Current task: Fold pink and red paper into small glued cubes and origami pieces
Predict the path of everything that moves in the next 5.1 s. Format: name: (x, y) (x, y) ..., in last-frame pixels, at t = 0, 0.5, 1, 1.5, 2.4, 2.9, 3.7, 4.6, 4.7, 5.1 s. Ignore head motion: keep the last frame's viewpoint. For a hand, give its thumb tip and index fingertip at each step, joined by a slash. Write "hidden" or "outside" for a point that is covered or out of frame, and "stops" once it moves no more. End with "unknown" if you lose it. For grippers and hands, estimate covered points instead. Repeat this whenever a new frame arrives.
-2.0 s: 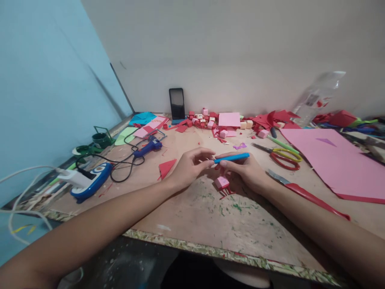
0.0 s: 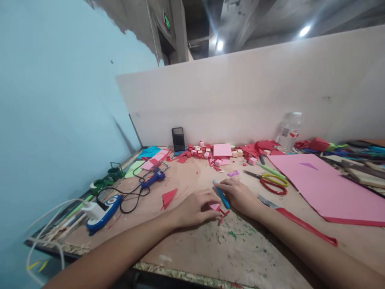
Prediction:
blue pen-shaped craft tool: (222, 197) (217, 189) stops
small pink paper cube with red strips: (216, 209) (207, 156) (217, 160) (204, 142) (203, 143) hidden hidden hidden hidden hidden
small pink paper square: (223, 149) (223, 149) (223, 149) (223, 149) (224, 149) (223, 144) (219, 191) (221, 197) stops
left hand: (221, 217)/(224, 208) (213, 159)/(212, 155) (221, 162)/(219, 157) (208, 144)/(206, 140) (225, 156)/(225, 150) (224, 146)/(222, 142) (217, 202)/(220, 203) (224, 212)/(221, 211) stops
right hand: (223, 192)/(213, 188) (222, 189)/(214, 190) (223, 189)/(214, 189) (222, 189)/(214, 189) (222, 189)/(215, 189) (223, 185)/(216, 177) (227, 188)/(221, 188) (217, 167)/(222, 167) (216, 167)/(221, 166) (214, 164)/(218, 163)

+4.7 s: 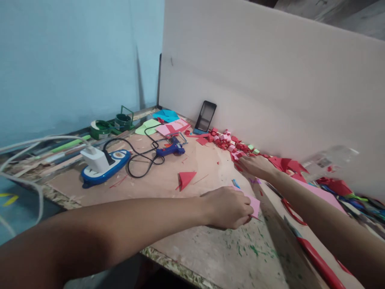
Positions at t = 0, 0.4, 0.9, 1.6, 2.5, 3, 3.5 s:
small pink paper square: (251, 206) (251, 203) (250, 203) (251, 203) (251, 200) (251, 200) (252, 182)
left hand: (248, 220)/(243, 217) (250, 219)/(243, 217) (249, 219)/(244, 218) (249, 221)/(243, 218) (248, 216)/(241, 219) (246, 214)/(242, 218) (250, 181)/(241, 191)
right hand: (236, 164)/(241, 165) (235, 160)/(238, 160) (243, 158)/(243, 159) (245, 156)/(249, 161) (280, 159)/(283, 157) (282, 159)/(284, 157) (285, 178)/(272, 200)

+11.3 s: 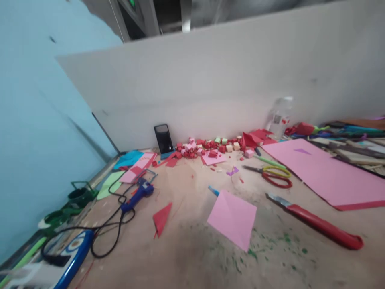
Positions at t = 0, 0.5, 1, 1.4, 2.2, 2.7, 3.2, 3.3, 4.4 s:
small pink paper square: (232, 218) (231, 219) (227, 223) (206, 201) (211, 196) (210, 211) (222, 212) (222, 211) (219, 214)

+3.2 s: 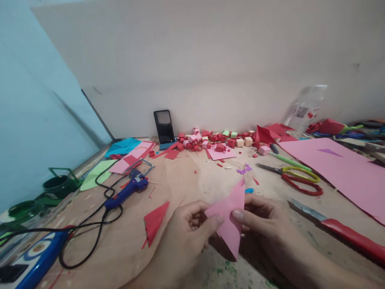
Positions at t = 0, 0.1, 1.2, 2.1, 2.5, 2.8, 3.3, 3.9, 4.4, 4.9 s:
small pink paper square: (229, 217) (229, 217) (225, 219) (225, 231) (226, 234) (225, 233) (227, 237) (216, 212) (211, 204) (203, 193)
left hand: (223, 215)/(219, 219) (223, 215)/(221, 230) (223, 215)/(218, 239) (227, 220)/(219, 244) (225, 225)/(218, 247) (225, 225)/(217, 247) (227, 228)/(220, 250) (216, 211)/(208, 232) (211, 202)/(206, 222) (206, 195)/(201, 215)
right hand: (231, 211)/(229, 210) (230, 212)/(228, 210) (227, 214)/(231, 223) (233, 214)/(233, 229) (239, 209)/(255, 232) (240, 207)/(255, 230) (239, 203)/(239, 217) (228, 226)/(252, 247) (227, 230)/(225, 250) (224, 224)/(226, 247)

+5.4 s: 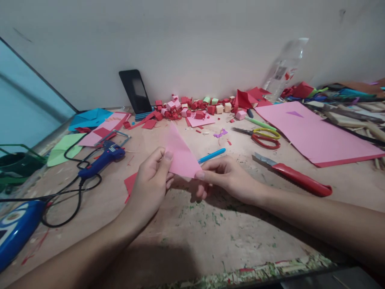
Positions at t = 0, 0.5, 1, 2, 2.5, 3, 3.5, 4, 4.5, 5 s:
small pink paper square: (180, 157) (189, 166) (191, 166) (197, 161) (199, 157) (197, 153) (202, 161) (203, 166) (203, 168) (203, 172)
left hand: (176, 151)/(170, 169) (182, 158)/(176, 176) (189, 166)/(184, 179) (184, 167)/(186, 156) (196, 184)/(203, 170) (189, 177)/(201, 167) (193, 172)/(192, 179) (195, 168)/(186, 165) (196, 172)/(194, 187) (196, 172)/(195, 182)
right hand: (190, 173)/(196, 191) (193, 168)/(204, 183) (197, 167)/(194, 148) (199, 167)/(203, 166) (199, 169)/(199, 162) (206, 161)/(195, 158) (200, 168)/(195, 166) (198, 169)/(199, 174) (196, 172)/(194, 175) (192, 175)/(195, 182)

